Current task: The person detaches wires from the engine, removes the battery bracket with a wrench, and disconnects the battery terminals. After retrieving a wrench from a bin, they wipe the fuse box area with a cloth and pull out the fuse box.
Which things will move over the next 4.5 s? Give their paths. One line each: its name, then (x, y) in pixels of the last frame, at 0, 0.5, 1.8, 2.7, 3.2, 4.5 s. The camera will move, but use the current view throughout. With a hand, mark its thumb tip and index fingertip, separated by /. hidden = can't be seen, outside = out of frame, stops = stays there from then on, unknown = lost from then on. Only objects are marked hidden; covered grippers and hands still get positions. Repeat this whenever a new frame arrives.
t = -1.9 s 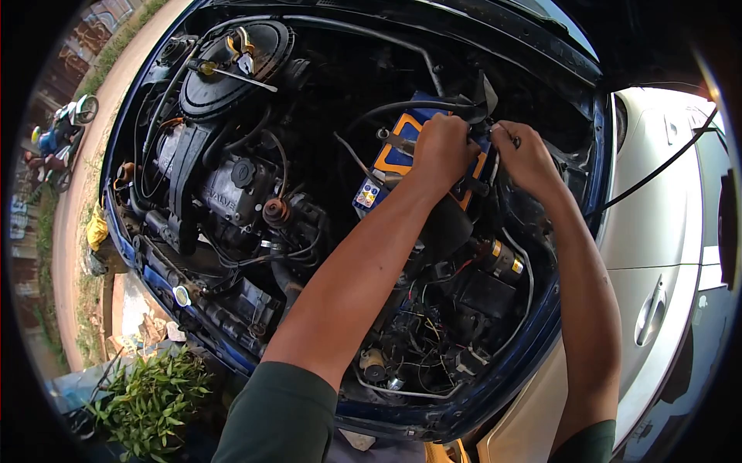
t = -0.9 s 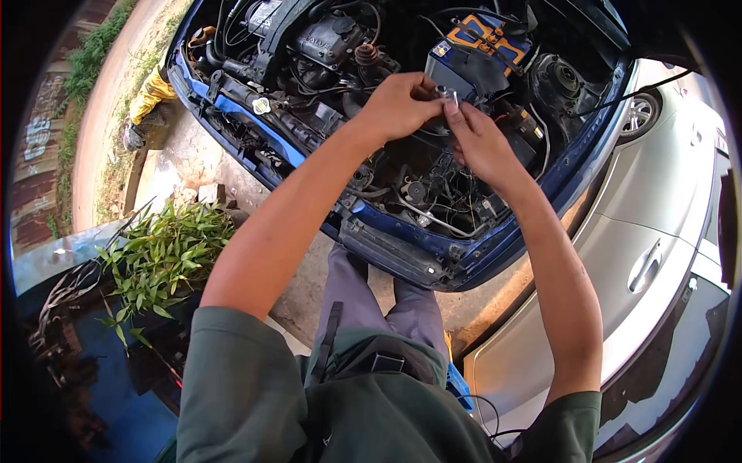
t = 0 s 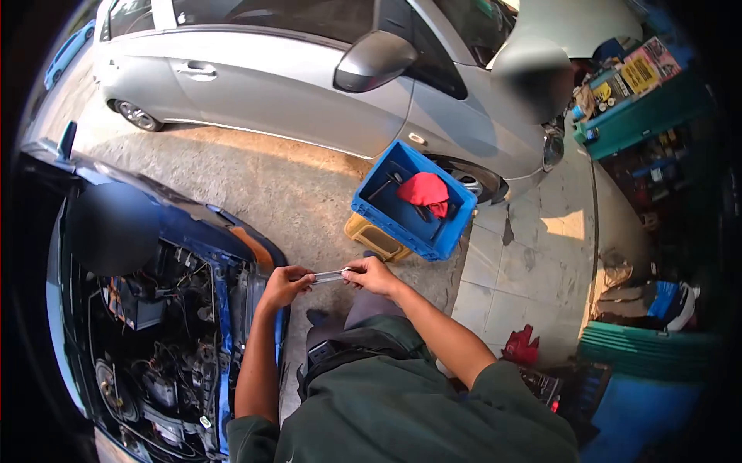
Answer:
small metal wrench: (329, 275) (424, 234) (414, 201) hidden hidden hidden
red cloth: (424, 191) (424, 191) (421, 187) (208, 295) (182, 269) (184, 265)
left hand: (312, 274)/(312, 275) (403, 229)/(399, 229) (383, 203)/(381, 202) (210, 305)/(216, 293) (157, 254)/(146, 271) (159, 243)/(145, 267)
right hand: (342, 274)/(338, 272) (424, 241)/(421, 246) (433, 192)/(443, 193) (207, 312)/(197, 286) (194, 273)/(180, 265) (195, 273)/(182, 263)

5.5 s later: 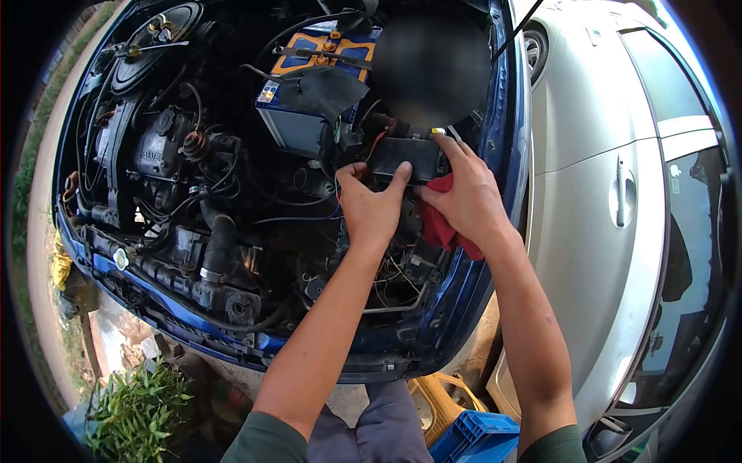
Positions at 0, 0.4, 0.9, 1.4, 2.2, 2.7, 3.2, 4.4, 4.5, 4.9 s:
red cloth: (444, 222) (444, 227) (449, 226) (444, 226) (441, 222) (429, 229) (430, 227) (463, 234) (458, 190) (415, 91)
black plastic fuse box cover: (406, 160) (407, 163) (408, 164) (409, 163) (405, 164) (400, 164) (404, 165) (418, 173) (413, 109) (359, 13)
left hand: (406, 166)/(357, 166) (369, 166)/(372, 172) (375, 169)/(381, 166) (374, 157)/(378, 167) (368, 180)/(368, 176) (368, 166)/(382, 176) (377, 160)/(390, 171) (367, 172)/(384, 167) (350, 115)/(372, 111) (310, 11)/outside
right hand: (428, 190)/(441, 133) (427, 191)/(438, 143) (424, 195)/(437, 144) (422, 192)/(433, 141) (413, 191)/(425, 138) (404, 193)/(423, 143) (405, 191)/(423, 142) (441, 213)/(436, 147) (433, 158)/(446, 97) (412, 9)/(398, 29)

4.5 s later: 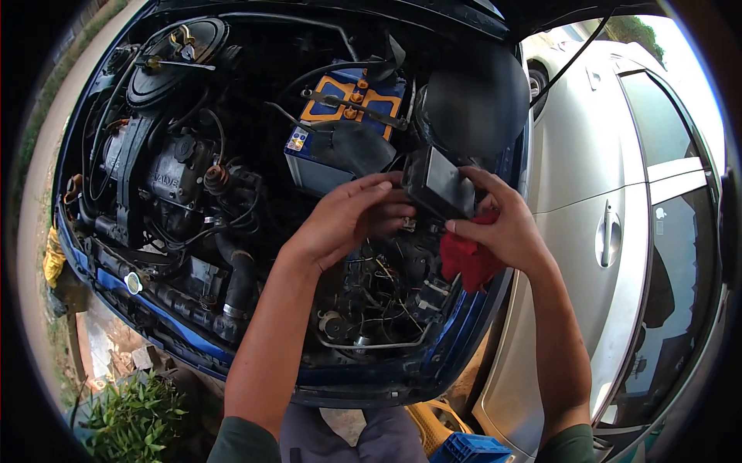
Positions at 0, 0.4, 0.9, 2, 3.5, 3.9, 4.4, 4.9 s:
red cloth: (471, 257) (440, 162) (400, 168) (452, 322) (420, 266) (415, 268) (425, 268) (414, 269)
black plastic fuse box cover: (439, 184) (399, 81) (369, 100) (361, 104) stops
left hand: (388, 188)/(404, 182) (360, 78)/(359, 57) (335, 99)/(327, 99) (351, 166)/(345, 164) (386, 286)/(399, 276) (378, 283)/(393, 274) (374, 281)/(388, 272) (374, 275)/(385, 268)
right hand: (454, 231)/(467, 173) (447, 83)/(429, 98) (403, 107)/(405, 124) (473, 315)/(484, 317) (437, 253)/(448, 233) (441, 252)/(446, 238) (443, 238)/(441, 219) (432, 234)/(439, 227)

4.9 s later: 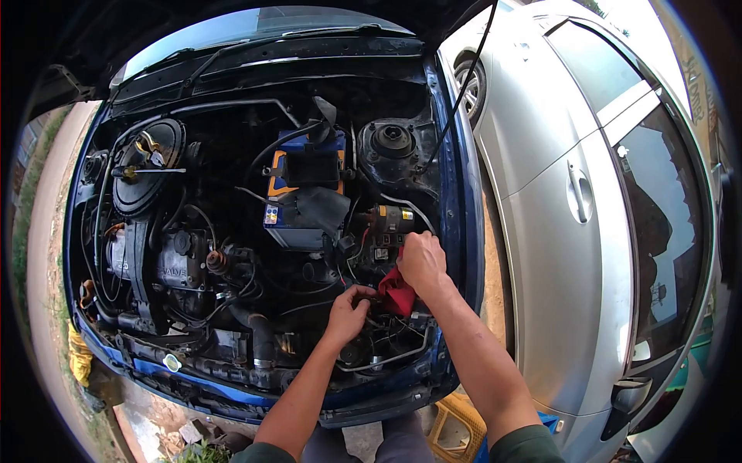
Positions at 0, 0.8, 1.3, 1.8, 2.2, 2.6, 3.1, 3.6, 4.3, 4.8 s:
red cloth: (397, 288) (395, 279) (386, 269) (389, 264) (396, 268) (392, 269) (393, 259) (399, 258) (405, 263) (373, 267)
left hand: (366, 303)/(373, 294) (376, 298)/(384, 282) (361, 295)/(368, 289) (369, 294)/(372, 292) (370, 289)/(374, 282) (364, 291)/(369, 285) (368, 285)/(370, 280) (345, 286)/(350, 273) (342, 295)/(348, 285) (341, 293)/(347, 286)
right hand: (402, 256)/(407, 248) (400, 250)/(403, 241) (401, 245)/(401, 238) (396, 244)/(399, 242) (409, 244)/(407, 242) (402, 246)/(401, 245) (401, 235)/(416, 238) (366, 247)/(370, 236) (373, 252)/(375, 236) (378, 273)/(378, 257)

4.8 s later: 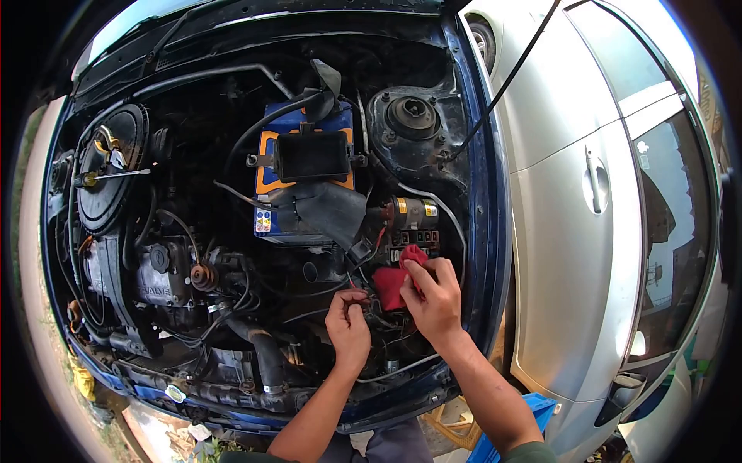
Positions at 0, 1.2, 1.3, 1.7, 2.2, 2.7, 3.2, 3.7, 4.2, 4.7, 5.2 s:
red cloth: (395, 280) (404, 274) (402, 274) (399, 277) (396, 275) (401, 277) (394, 271) (394, 273) (405, 278) (385, 273) (419, 302)
left hand: (354, 305)/(361, 297) (389, 290)/(384, 277) (391, 286)/(387, 281) (387, 285)/(388, 282) (390, 289)/(388, 274) (383, 292)/(390, 285) (376, 299)/(383, 288) (379, 293)/(382, 287) (362, 295)/(368, 297) (328, 295)/(337, 297) (351, 299)/(359, 304)
right hand: (400, 286)/(401, 268) (418, 276)/(422, 263) (411, 277)/(415, 263) (395, 293)/(410, 259) (394, 277)/(408, 255) (405, 289)/(416, 274) (393, 285)/(408, 259) (400, 282)/(406, 272) (421, 280)/(417, 271) (392, 269)/(391, 265) (435, 307)/(456, 290)

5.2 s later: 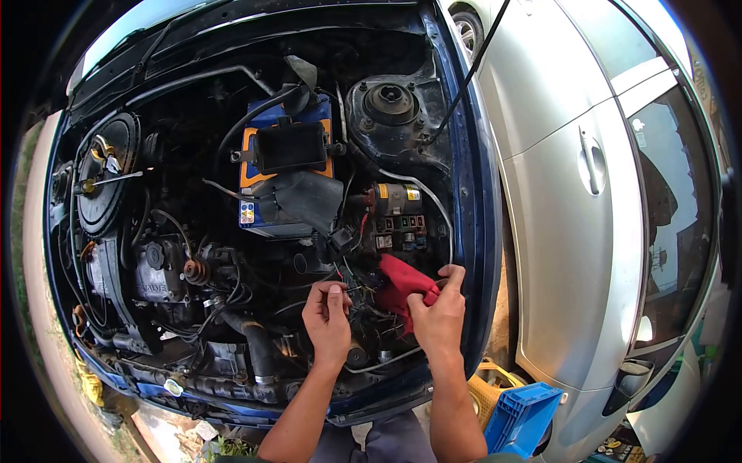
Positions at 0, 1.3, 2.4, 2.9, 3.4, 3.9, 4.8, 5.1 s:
red cloth: (405, 288) (388, 226) (411, 239) (411, 240) (419, 240) (419, 239) (427, 248) (424, 250)
left hand: (334, 286)/(342, 290) (376, 278)/(380, 270) (363, 284)/(369, 278) (370, 283)/(376, 278) (366, 278)/(372, 273) unknown
right hand: (420, 292)/(442, 274) (395, 244)/(392, 219) (418, 237)/(412, 220) (425, 239)/(417, 223) (430, 231)/(424, 218) (432, 236)/(424, 221) (434, 234)/(427, 221) (425, 252)/(424, 233)

